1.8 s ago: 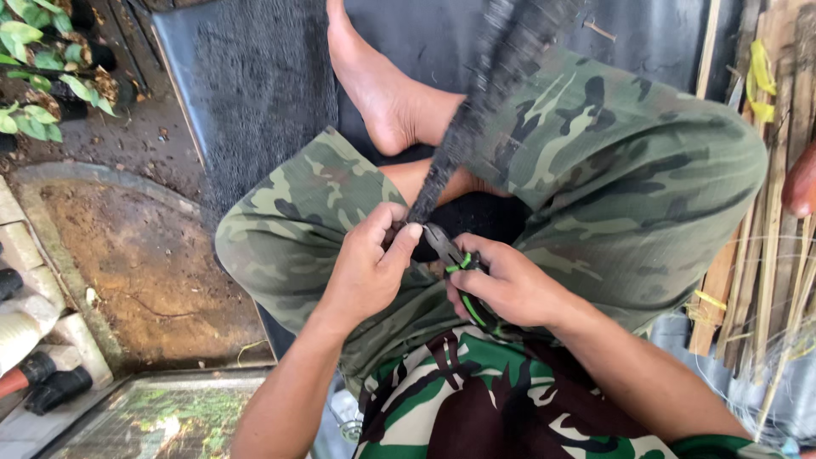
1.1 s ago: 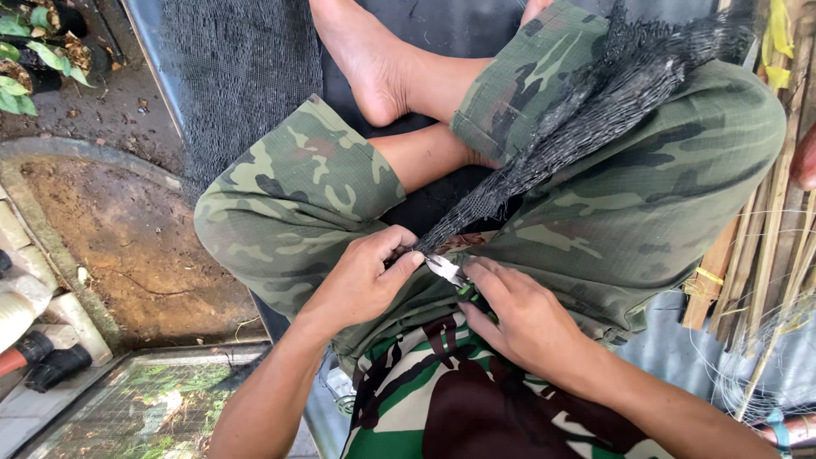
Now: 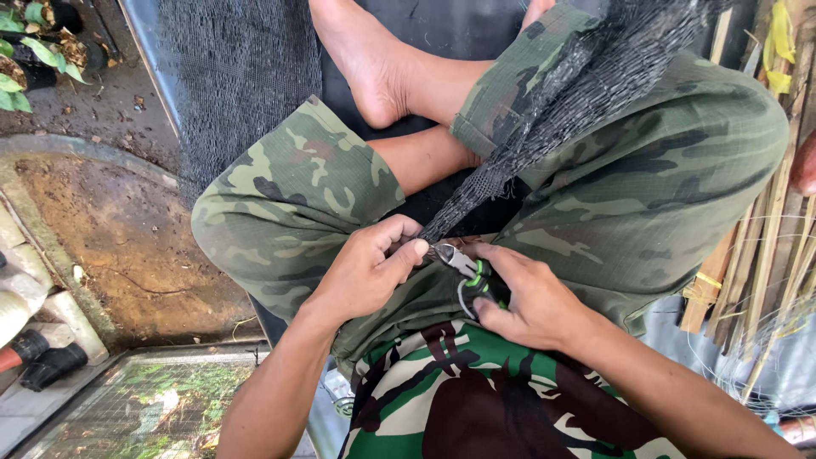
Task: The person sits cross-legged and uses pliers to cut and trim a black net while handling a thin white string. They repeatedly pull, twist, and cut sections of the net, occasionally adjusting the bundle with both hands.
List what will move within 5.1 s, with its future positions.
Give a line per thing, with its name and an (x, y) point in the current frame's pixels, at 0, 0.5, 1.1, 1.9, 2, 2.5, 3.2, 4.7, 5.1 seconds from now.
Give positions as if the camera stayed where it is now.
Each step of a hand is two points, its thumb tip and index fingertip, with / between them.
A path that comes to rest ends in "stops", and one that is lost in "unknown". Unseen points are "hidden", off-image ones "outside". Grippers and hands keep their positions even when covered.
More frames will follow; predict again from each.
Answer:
black net bundle wrapped on a stick: (477, 187) (478, 188) (474, 186) (476, 183) (472, 183) (468, 178) (467, 178) (471, 171) (474, 171)
green and black pliers: (473, 274) (480, 275) (481, 267) (478, 268) (475, 265) stops
left hand: (426, 245)/(425, 250) (429, 241)/(424, 240) (426, 239)/(422, 233) (427, 238)/(426, 236) (426, 235)/(426, 233) (420, 228)/(421, 225) (419, 228)/(422, 225) (424, 222)/(427, 222) (424, 225)/(429, 222)
right hand: (480, 303)/(474, 248) (474, 314)/(470, 289) (482, 291)/(482, 236) (472, 298)/(476, 270) (471, 300)/(478, 258) (477, 280)/(450, 252) (479, 304)/(476, 252) (466, 283)/(466, 241) (482, 287)/(470, 288)

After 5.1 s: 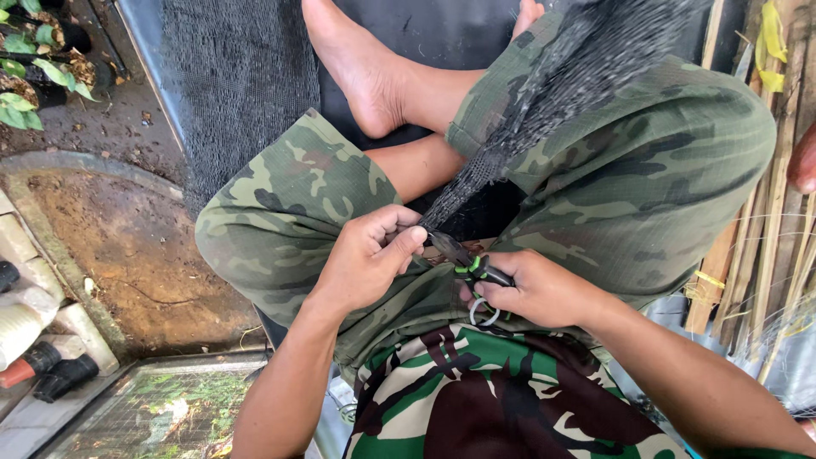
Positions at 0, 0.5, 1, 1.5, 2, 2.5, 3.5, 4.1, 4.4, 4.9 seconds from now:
black net bundle wrapped on a stick: (468, 179) (433, 181) (417, 180) (413, 179) (415, 187) (426, 189) (413, 176) (416, 176) (402, 175) (412, 167)
green and black pliers: (469, 266) (500, 255) (499, 252) (497, 251) (476, 246) (456, 231) (440, 221) (448, 218) (457, 198) (438, 159)
left hand: (420, 232)/(425, 229) (418, 233)/(415, 224) (407, 233)/(407, 229) (401, 225)/(397, 212) (392, 224)/(429, 193) (402, 236)/(428, 204) (390, 227)/(423, 195) (395, 226)/(424, 192) (384, 218)/(413, 191) (385, 223)/(404, 209)
right hand: (479, 292)/(468, 293) (510, 277)/(481, 267) (507, 271)/(482, 261) (506, 272)/(482, 266) (479, 282)/(479, 229) (457, 259)/(469, 213) (451, 246)/(459, 207) (456, 239)/(462, 204) (445, 217)/(461, 180) (436, 176)/(436, 154)

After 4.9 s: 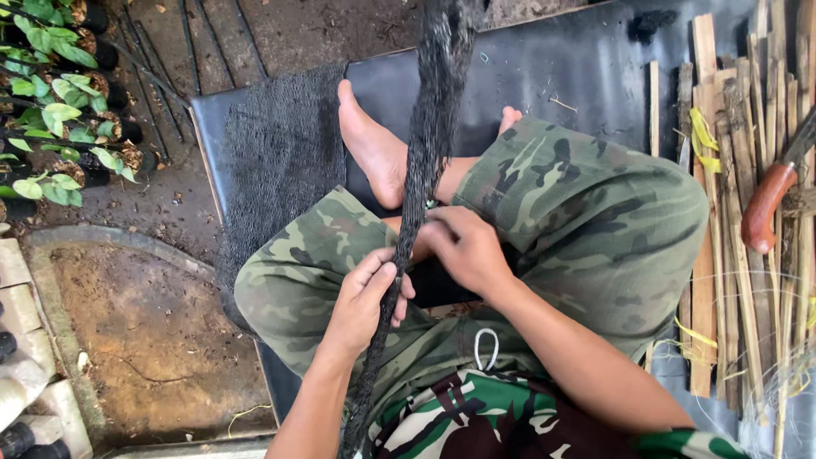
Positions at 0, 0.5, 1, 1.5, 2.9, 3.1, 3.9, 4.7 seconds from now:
black net bundle wrapped on a stick: (413, 217) (426, 221) (427, 227) (251, 193) (290, 164) (285, 160) (285, 167) (291, 165)
left hand: (390, 263)/(406, 253) (401, 282)/(416, 283) (414, 293)/(427, 294) (138, 113)/(206, 92) (302, 176)/(311, 166) (307, 170)/(305, 169) (327, 160)/(301, 195) (320, 147)/(299, 186)
right hand: (433, 224)/(432, 207) (469, 179)/(460, 190) (444, 198)/(431, 185) (364, 326)/(345, 323) (423, 280)/(423, 264) (427, 274)/(418, 285) (396, 270)/(410, 241) (384, 276)/(408, 246)

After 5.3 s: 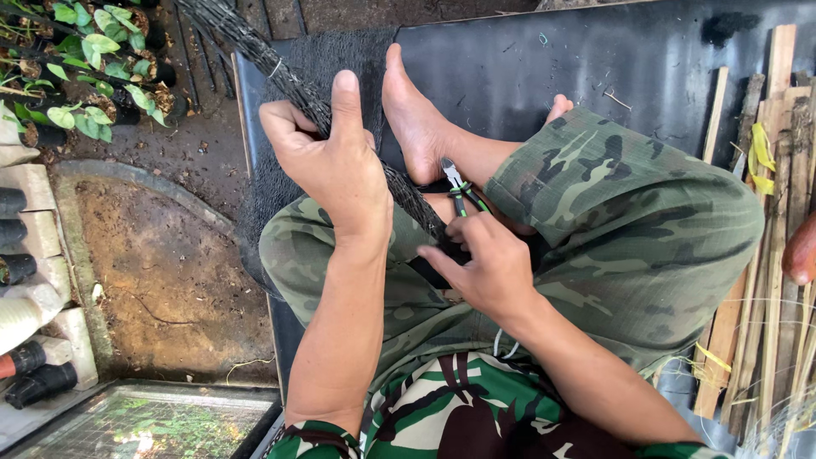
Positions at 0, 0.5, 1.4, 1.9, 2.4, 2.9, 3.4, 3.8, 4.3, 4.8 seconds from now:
black net bundle wrapped on a stick: (319, 112) (303, 110) (345, 127) (348, 123) (337, 120) (334, 123) (339, 129) (355, 109) (349, 100) (451, 146)
left hand: (342, 81)/(318, 132) (308, 78)/(305, 95) (387, 145)/(400, 186) (394, 156)/(401, 199) (323, 138)/(366, 123) (330, 149)/(378, 158) (339, 158)/(384, 182) (392, 169)/(424, 201) (386, 149)/(418, 177) (456, 218)/(446, 251)
right hand: (432, 246)/(454, 230) (460, 230)/(463, 223) (442, 280)/(450, 285) (433, 290)/(447, 294) (441, 282)/(449, 283) (443, 286)/(452, 285) (438, 296)/(447, 294) (435, 268)/(439, 265) (445, 256)/(459, 252) (485, 201)/(472, 205)

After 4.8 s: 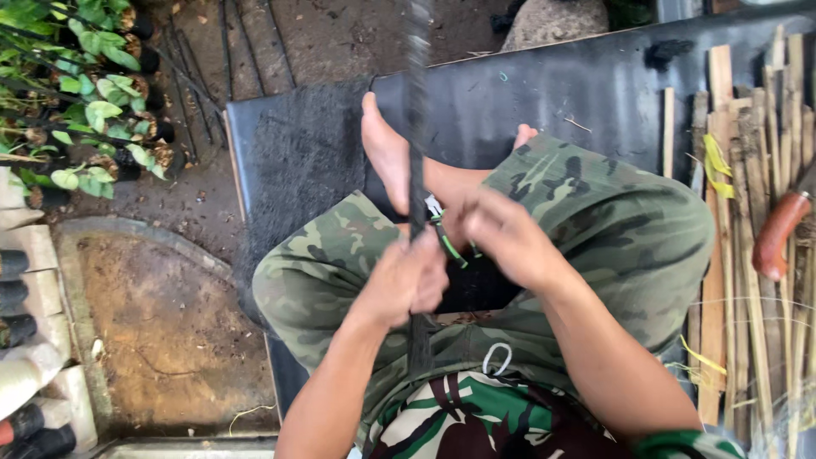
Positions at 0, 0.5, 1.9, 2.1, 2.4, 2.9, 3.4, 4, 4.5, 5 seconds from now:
black net bundle wrapped on a stick: (418, 172) (528, 160) (512, 144) (533, 135) (553, 144) (548, 135) (325, 121) (327, 119) (318, 131) (321, 111)
left hand: (430, 236)/(425, 268) (480, 287)/(481, 316) (462, 287)/(472, 314) (460, 277)/(467, 310) (461, 272)/(466, 286) (471, 275)/(477, 300) (362, 177)/(387, 154) (380, 163)/(403, 210) (371, 156)/(390, 200) (401, 166)/(404, 201)
right hand: (451, 218)/(442, 222) (518, 160)/(514, 213) (489, 181)/(494, 232) (509, 160)/(508, 213) (511, 160)/(504, 205) (528, 146)/(522, 198) (430, 219)/(437, 214) (416, 268)/(423, 252) (425, 260)/(427, 252) (419, 256)/(417, 242)

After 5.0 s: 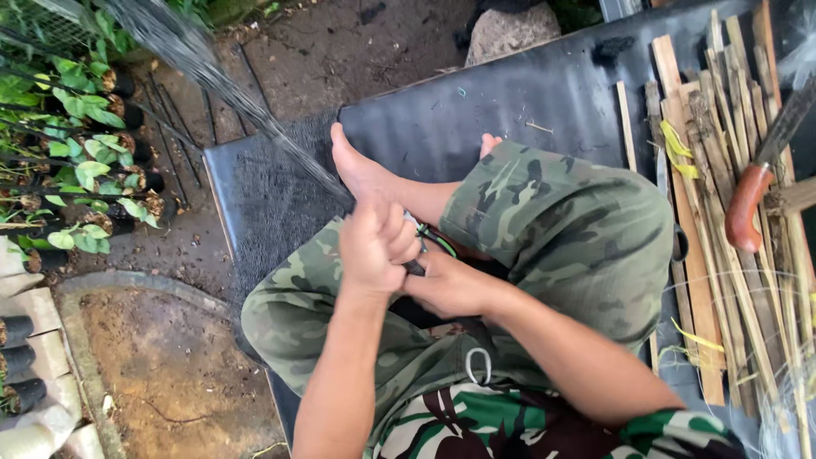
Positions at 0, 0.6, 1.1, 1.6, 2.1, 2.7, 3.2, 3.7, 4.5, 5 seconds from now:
black net bundle wrapped on a stick: (291, 149) (288, 149) (301, 138) (285, 137) (273, 121) (275, 133) (284, 132) (286, 156) (216, 188) (197, 234)
left hand: (373, 192)/(379, 224) (359, 181)/(376, 225) (372, 176)/(388, 221) (363, 174)/(378, 218) (359, 173)/(374, 223) (318, 143)/(338, 196) (372, 177)/(384, 221) (372, 185)/(381, 231) (357, 197)/(367, 240) (291, 225)/(328, 268)
right hand: (397, 276)/(395, 262) (415, 267)/(418, 268) (407, 283)/(416, 280) (411, 259)/(417, 264) (407, 271)/(413, 276) (406, 271)/(406, 262) (412, 271)/(422, 275) (414, 268)/(407, 259) (402, 268)/(406, 253) (408, 265)/(417, 294)

